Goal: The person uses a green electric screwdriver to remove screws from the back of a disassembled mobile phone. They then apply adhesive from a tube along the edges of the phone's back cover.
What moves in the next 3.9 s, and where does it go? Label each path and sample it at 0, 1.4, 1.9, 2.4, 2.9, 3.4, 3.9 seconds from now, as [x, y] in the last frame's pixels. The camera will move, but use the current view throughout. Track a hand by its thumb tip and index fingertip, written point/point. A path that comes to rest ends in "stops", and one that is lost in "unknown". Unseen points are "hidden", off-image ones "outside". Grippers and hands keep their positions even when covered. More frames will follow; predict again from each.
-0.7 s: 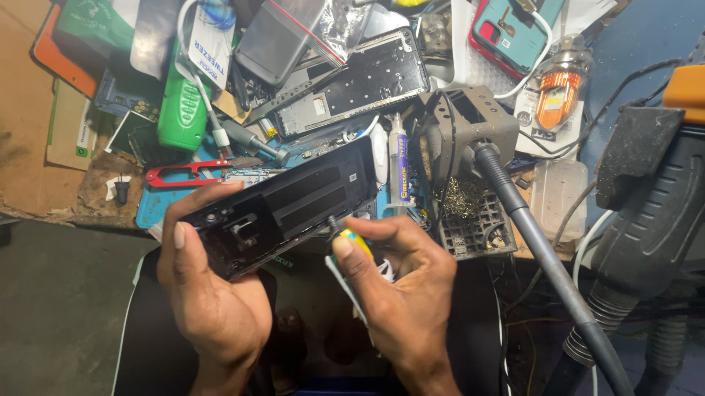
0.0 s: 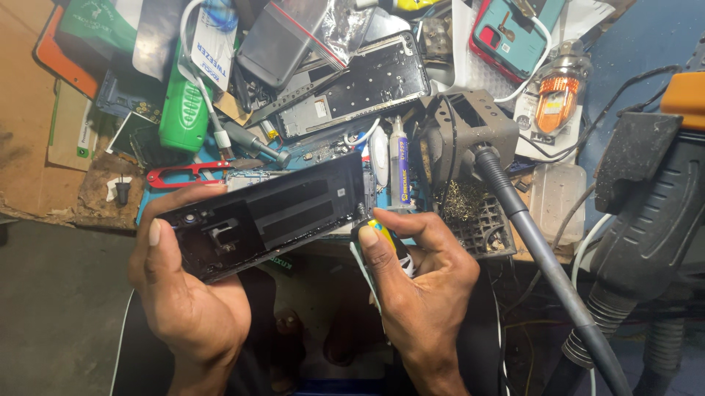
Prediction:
black phone back cover: [264, 218] [279, 196] [288, 205] [310, 202] [308, 204] [312, 202] [314, 210]
yellow and black adhesive tube: [382, 264] [357, 277] [335, 272] [319, 262] [323, 265] [318, 269] [297, 282]
left hand: [150, 229]/[211, 200] [153, 218]/[222, 180] [169, 217]/[251, 178] [199, 226]/[283, 192] [204, 226]/[288, 192] [208, 227]/[291, 193] [183, 235]/[288, 193]
right hand: [367, 232]/[375, 218] [347, 244]/[353, 226] [319, 250]/[328, 217] [301, 240]/[309, 215] [305, 242]/[312, 218] [301, 248]/[308, 224] [275, 263]/[284, 236]

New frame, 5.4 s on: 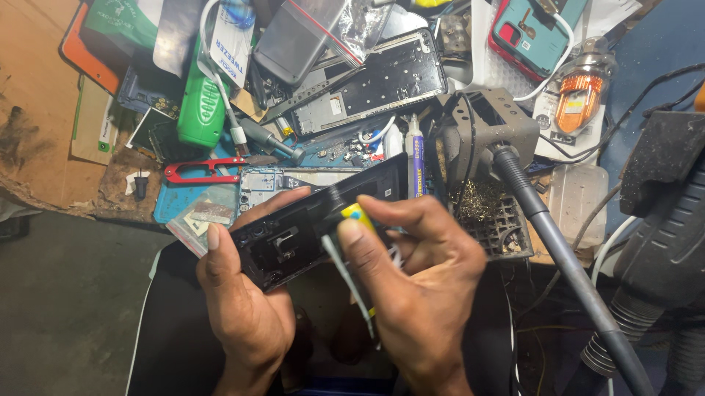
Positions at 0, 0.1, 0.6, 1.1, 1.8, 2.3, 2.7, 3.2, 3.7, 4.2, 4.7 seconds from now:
black phone back cover: [316, 221] [315, 222] [315, 223] [292, 201] [321, 174] [325, 185] [298, 165] [331, 173] [346, 189] [332, 175] [282, 159]
yellow and black adhesive tube: [362, 260] [356, 264] [384, 252] [396, 251] [388, 276] [393, 274] [403, 271] [387, 265] [407, 255] [380, 274] [358, 292]
left hand: [201, 227]/[291, 196] [199, 226]/[289, 197] [196, 230]/[288, 200] [162, 219]/[250, 172] [213, 205]/[275, 168] [247, 204]/[306, 177] [238, 198]/[299, 161] [270, 213]/[313, 179] [286, 223]/[340, 188] [271, 217]/[326, 178] [233, 204]/[295, 155]
right hand: [351, 230]/[359, 211] [345, 236]/[354, 213] [378, 215]/[386, 200] [398, 218]/[417, 199] [399, 232]/[377, 184] [391, 232]/[374, 182] [416, 240]/[406, 204] [374, 229]/[380, 213] [398, 217]/[408, 205] [366, 246]/[372, 231] [340, 273]/[344, 258]

